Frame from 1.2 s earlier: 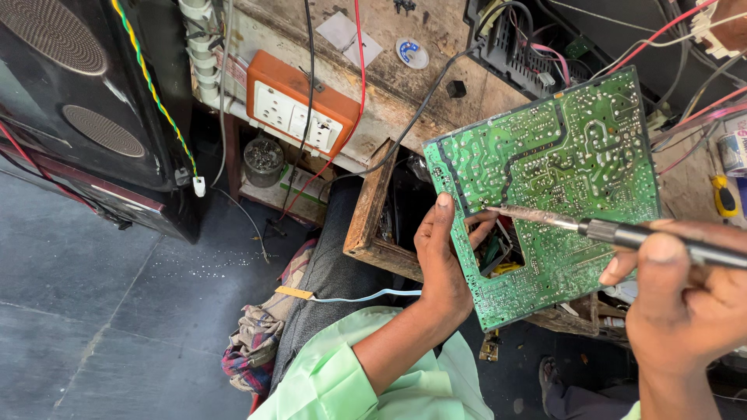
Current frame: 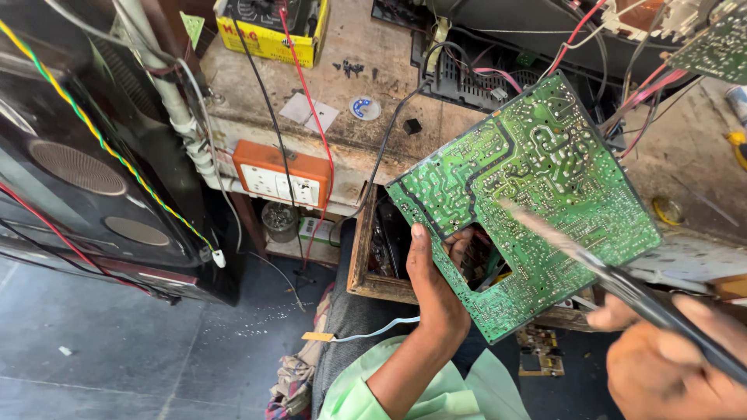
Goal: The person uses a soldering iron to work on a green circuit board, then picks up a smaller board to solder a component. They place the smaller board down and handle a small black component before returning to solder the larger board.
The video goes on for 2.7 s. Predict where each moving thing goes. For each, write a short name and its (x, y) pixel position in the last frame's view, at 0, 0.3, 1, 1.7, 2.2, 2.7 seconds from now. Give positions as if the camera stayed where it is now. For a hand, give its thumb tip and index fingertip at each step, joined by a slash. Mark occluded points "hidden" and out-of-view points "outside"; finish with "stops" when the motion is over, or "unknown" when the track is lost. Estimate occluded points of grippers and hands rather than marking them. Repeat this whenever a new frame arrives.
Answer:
large green circuit board: (528, 201) (532, 202) (561, 198) (562, 213) stops
soldering iron with black handle: (619, 281) (557, 301) (621, 310) (618, 319) (618, 318) (612, 310)
left hand: (415, 229)/(445, 218) (419, 230)/(431, 223) (489, 265)/(479, 238) (496, 272)/(487, 248) (485, 271)/(470, 283) (488, 268)/(479, 265)
right hand: (631, 310)/(689, 290) (499, 354)/(551, 328) (570, 320)/(609, 322) (564, 326)/(609, 335) (557, 324)/(608, 330) (552, 324)/(604, 327)

